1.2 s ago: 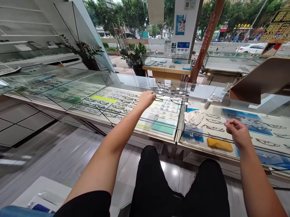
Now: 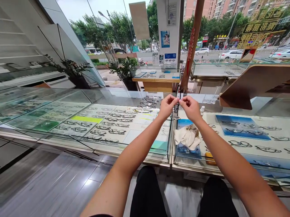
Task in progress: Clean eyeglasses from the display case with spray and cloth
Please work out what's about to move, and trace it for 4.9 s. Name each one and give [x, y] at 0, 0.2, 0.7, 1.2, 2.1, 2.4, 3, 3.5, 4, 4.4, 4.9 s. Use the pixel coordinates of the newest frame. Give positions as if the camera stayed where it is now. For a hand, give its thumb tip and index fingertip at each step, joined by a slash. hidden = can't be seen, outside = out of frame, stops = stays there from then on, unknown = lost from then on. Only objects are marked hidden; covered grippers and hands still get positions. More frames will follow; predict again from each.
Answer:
black half-rim eyeglasses: [177, 101] [179, 101] [181, 97] [183, 98] [174, 90] [176, 91] [185, 95] [223, 81] [218, 83] [200, 90] [185, 101]
small spray bottle: [202, 110] [202, 110] [202, 110] [202, 110] [202, 110] [202, 110] [202, 110] [202, 110] [195, 108] [168, 93] [169, 101]
left hand: [179, 99]/[175, 102] [181, 100]/[177, 103] [182, 102]/[179, 101] [184, 104]/[181, 102] [177, 98]/[173, 95] [179, 100]/[171, 96] [186, 105]/[176, 98] [202, 130]/[204, 116] [198, 122]/[199, 111] [174, 99]/[165, 96] [169, 90]/[172, 102]
right hand: [179, 101]/[181, 104] [181, 100]/[182, 102] [190, 96]/[189, 98] [185, 98]/[197, 89] [192, 102]/[190, 90] [186, 100]/[182, 95] [182, 99]/[180, 99] [220, 81]/[215, 82] [212, 84]/[209, 85] [195, 92]/[192, 93] [182, 102]/[180, 106]

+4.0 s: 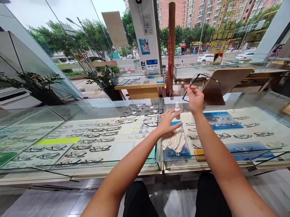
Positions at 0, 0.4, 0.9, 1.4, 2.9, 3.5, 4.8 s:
black half-rim eyeglasses: [193, 86] [178, 94] [166, 106] [167, 102] [183, 94] [183, 93] [173, 99]
beige cleaning cloth: [174, 140] [174, 140] [174, 140] [174, 140] [174, 140] [174, 140] [159, 123]
small spray bottle: [177, 111] [149, 100] [150, 108] [154, 108] [174, 117] stops
left hand: [182, 124]/[182, 112] [156, 105]/[147, 103] [149, 97]/[155, 108] [160, 104]/[157, 110] [175, 122]/[174, 116] [176, 131]/[172, 129] [156, 104]/[151, 108]
right hand: [188, 88]/[185, 88] [174, 96]/[173, 97] [163, 108]/[163, 111] [166, 103]/[165, 107] [181, 92]/[179, 94] [181, 91]/[179, 93] [172, 98]/[170, 100]

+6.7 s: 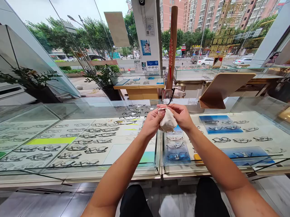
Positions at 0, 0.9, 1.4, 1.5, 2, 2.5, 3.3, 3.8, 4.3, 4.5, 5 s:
black half-rim eyeglasses: [169, 99] [172, 98] [165, 108] [165, 108] [165, 107] [164, 105] [163, 105] [159, 108] [160, 106] [158, 108] [172, 102]
beige cleaning cloth: [167, 120] [169, 124] [160, 113] [159, 113] [162, 114] [163, 114] [162, 114] [159, 115] [162, 116] [158, 116] [155, 116]
left hand: [166, 110]/[167, 114] [162, 108]/[165, 116] [151, 102]/[157, 104] [152, 102]/[158, 104] [163, 115]/[162, 102] [157, 105]/[158, 107] [166, 113]/[161, 108] [154, 105]/[148, 100] [164, 111]/[154, 102] [155, 106]/[150, 100] [146, 100]/[142, 97]
right hand: [165, 109]/[160, 110] [171, 106]/[171, 108] [165, 114]/[167, 117] [164, 116]/[167, 117] [165, 112]/[168, 115] [165, 114]/[168, 115] [164, 116]/[169, 119] [162, 115]/[165, 118] [163, 113]/[167, 117] [160, 116]/[164, 119] [173, 106]/[175, 108]

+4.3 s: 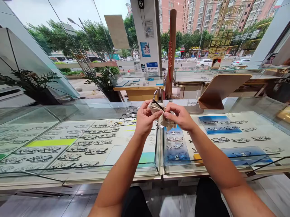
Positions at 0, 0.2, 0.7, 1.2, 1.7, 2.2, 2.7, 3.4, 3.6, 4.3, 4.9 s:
black half-rim eyeglasses: [159, 107] [158, 109] [171, 103] [184, 94] [170, 100] [164, 102] [168, 57] [168, 62] [170, 64] [167, 65] [167, 68]
beige cleaning cloth: [161, 116] [158, 117] [155, 117] [181, 145] [178, 146] stops
left hand: [163, 112]/[154, 103] [155, 107]/[150, 102] [146, 102]/[142, 98] [186, 138]/[188, 132] [168, 114]/[155, 99] [169, 113]/[157, 97] [162, 72]/[137, 50] [162, 73]/[143, 61] [161, 75]/[147, 63] [158, 75]/[148, 63] [162, 75]/[147, 67]
right hand: [163, 114]/[167, 117] [160, 117]/[164, 119] [173, 106]/[175, 109] [186, 96]/[186, 98] [173, 105]/[176, 109] [171, 107]/[174, 110] [176, 77]/[197, 42] [179, 73]/[190, 55] [182, 74]/[192, 56] [183, 76]/[190, 58] [184, 78]/[187, 65]

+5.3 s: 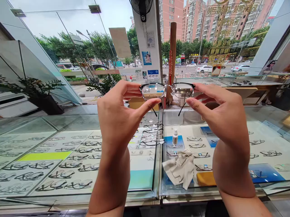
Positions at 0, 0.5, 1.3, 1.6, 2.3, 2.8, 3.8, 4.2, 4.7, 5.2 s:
black half-rim eyeglasses: [168, 90] [165, 90] [170, 84] [168, 81] [173, 84] [173, 85] [174, 85] [172, 85] [177, 79] [179, 83]
left hand: [161, 100]/[146, 89] [160, 100]/[142, 87] [163, 95]/[147, 82] [164, 95]/[142, 73] [167, 98]/[144, 77] [169, 96]/[147, 82] [170, 97]/[148, 80] [162, 94]/[147, 77] [155, 83]/[161, 87] [168, 90]/[179, 106]
right hand: [188, 101]/[190, 85] [184, 101]/[186, 86] [189, 95]/[191, 76] [188, 94]/[193, 74] [207, 79]/[200, 76] [202, 78]/[197, 84] [205, 77]/[200, 81] [203, 79]/[196, 82] [181, 94]/[181, 86] [175, 104]/[179, 99]

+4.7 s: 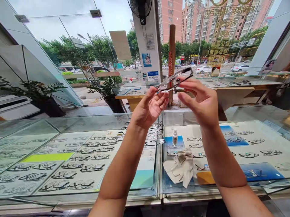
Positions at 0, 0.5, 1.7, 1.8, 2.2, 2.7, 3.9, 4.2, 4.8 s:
black half-rim eyeglasses: [175, 80] [176, 84] [122, 145] [122, 146] [127, 146] stops
thin dark-framed eyeglasses: hidden hidden hidden hidden hidden [133, 133] [160, 122] [162, 124] [167, 120]
left hand: [153, 85]/[160, 89] [166, 91]/[177, 106] [102, 146]/[106, 152] [102, 146]/[106, 152] [104, 149]/[105, 154] [124, 136]/[126, 136] [161, 119]/[160, 125] [161, 123]/[162, 127] [165, 123]/[166, 122]
right hand: [178, 95]/[178, 87] [172, 104]/[176, 100] [125, 147]/[127, 147] [125, 146]/[127, 147] [124, 146]/[125, 146] [158, 153]/[161, 155] [170, 126]/[172, 128] [166, 126]/[167, 128] [170, 121]/[170, 121]

